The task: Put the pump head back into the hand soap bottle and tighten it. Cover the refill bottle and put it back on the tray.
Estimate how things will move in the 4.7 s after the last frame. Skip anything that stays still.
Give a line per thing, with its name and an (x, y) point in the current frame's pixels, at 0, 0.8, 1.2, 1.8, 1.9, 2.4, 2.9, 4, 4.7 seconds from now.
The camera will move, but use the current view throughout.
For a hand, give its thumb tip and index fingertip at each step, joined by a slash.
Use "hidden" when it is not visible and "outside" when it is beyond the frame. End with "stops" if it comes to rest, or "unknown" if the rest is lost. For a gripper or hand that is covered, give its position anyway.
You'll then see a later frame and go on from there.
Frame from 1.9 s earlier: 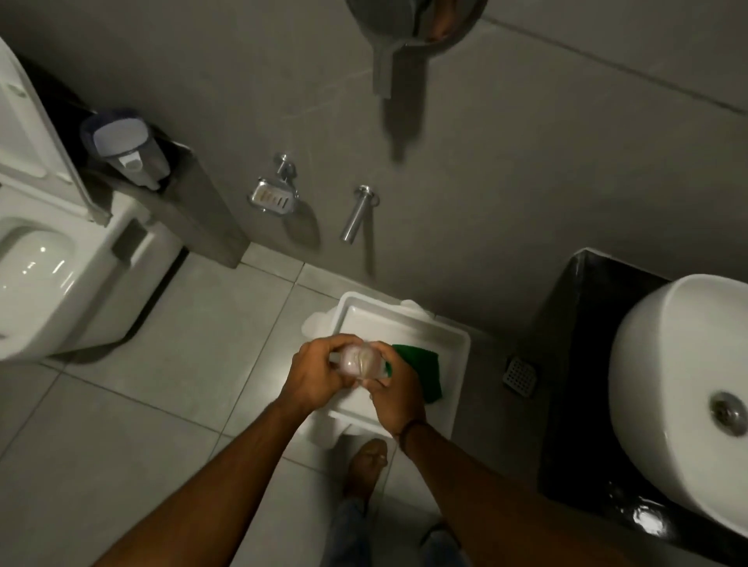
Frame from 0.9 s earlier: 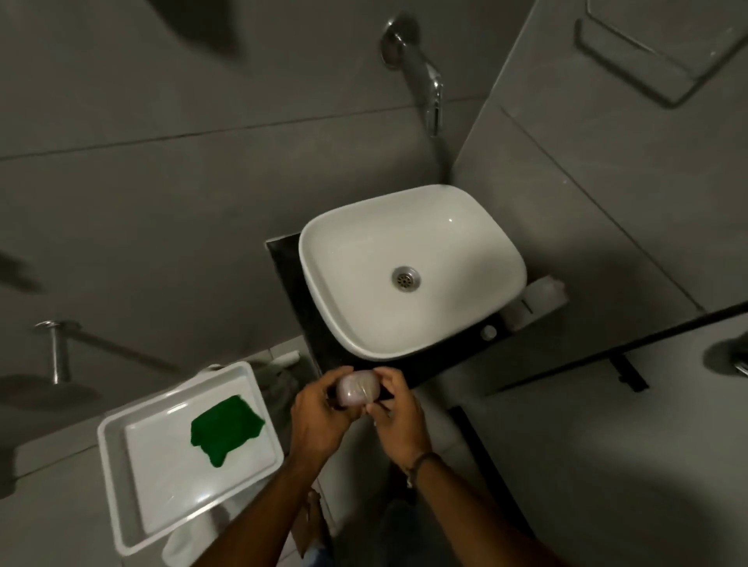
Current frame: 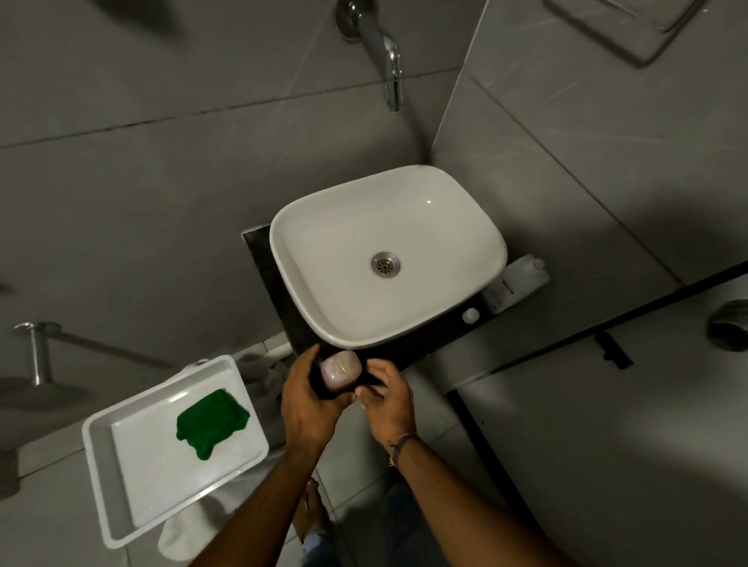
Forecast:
translucent white refill bottle: (515, 283) (528, 277) (521, 278) (565, 275) (594, 260) (605, 206) (611, 176) (327, 260) outside
small white bottle cap: (471, 316) (471, 316) (477, 317) (541, 257) (576, 223) (641, 128) (691, 56) (289, 164) outside
left hand: (357, 397)/(317, 352) (493, 321)/(474, 301) (486, 319)/(480, 303) (563, 260)/(550, 235) (598, 232)/(592, 204) (669, 131)/(689, 102) (739, 42)/(724, 32) (309, 153)/(299, 134) outside
right hand: (361, 394)/(364, 364) (510, 290)/(544, 269) (504, 289)/(544, 271) (544, 287)/(583, 263) (582, 265)/(606, 243) (575, 222)/(625, 160) (622, 193)/(627, 121) (316, 308)/(314, 190) outside

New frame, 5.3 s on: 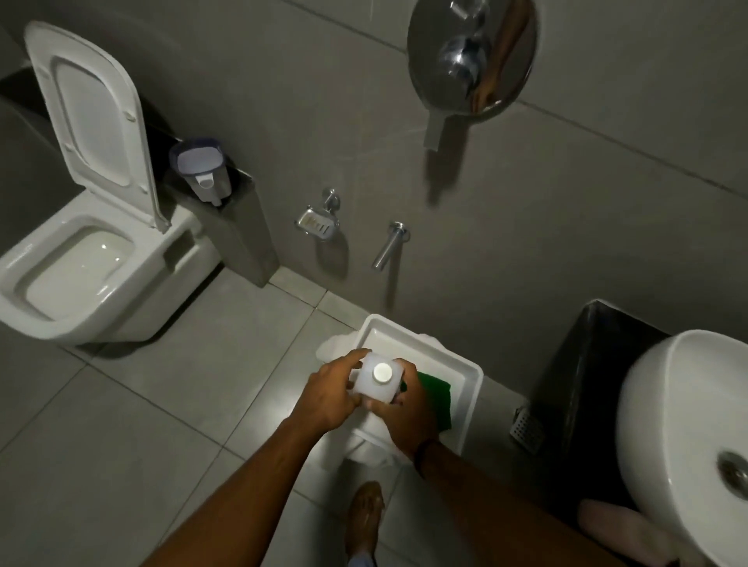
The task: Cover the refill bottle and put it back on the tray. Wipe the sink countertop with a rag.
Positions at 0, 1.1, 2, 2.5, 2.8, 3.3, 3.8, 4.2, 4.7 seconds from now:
green rag: (435, 399) (409, 394) (430, 465) outside outside outside outside outside outside
left hand: (374, 392)/(369, 351) (399, 457)/(398, 416) outside/(431, 462) outside outside outside outside outside outside
right hand: (359, 397)/(380, 364) (407, 417)/(422, 368) (446, 499)/(442, 436) outside outside outside outside outside outside

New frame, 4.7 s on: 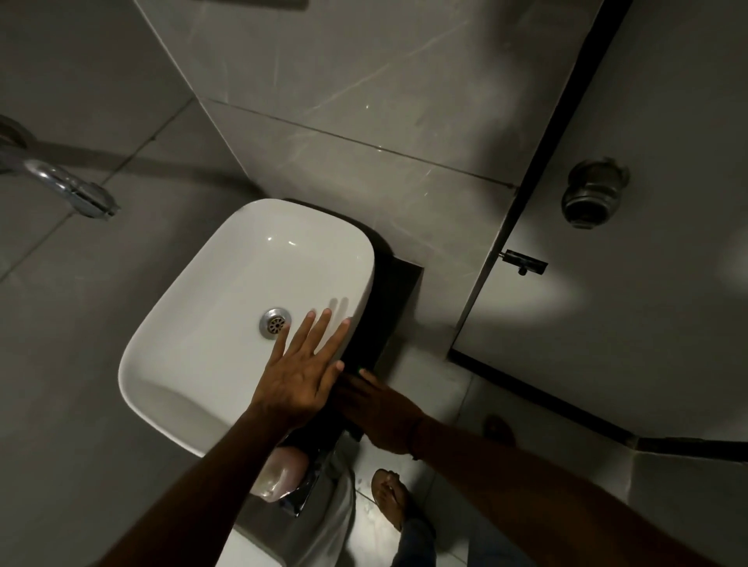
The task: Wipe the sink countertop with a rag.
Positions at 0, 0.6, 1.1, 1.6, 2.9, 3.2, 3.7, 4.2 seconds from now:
green rag: (372, 358) (360, 372) (376, 360) (386, 326) (405, 449) outside outside outside
left hand: (338, 361)/(342, 321) (337, 360)/(342, 321) (335, 360)/(340, 321) (336, 359)/(339, 320) (409, 522)/(370, 487) outside outside outside
right hand: (362, 417)/(327, 389) (363, 418)/(330, 386) (391, 363)/(363, 339) (404, 329)/(374, 306) (424, 424)/(370, 431) outside outside outside

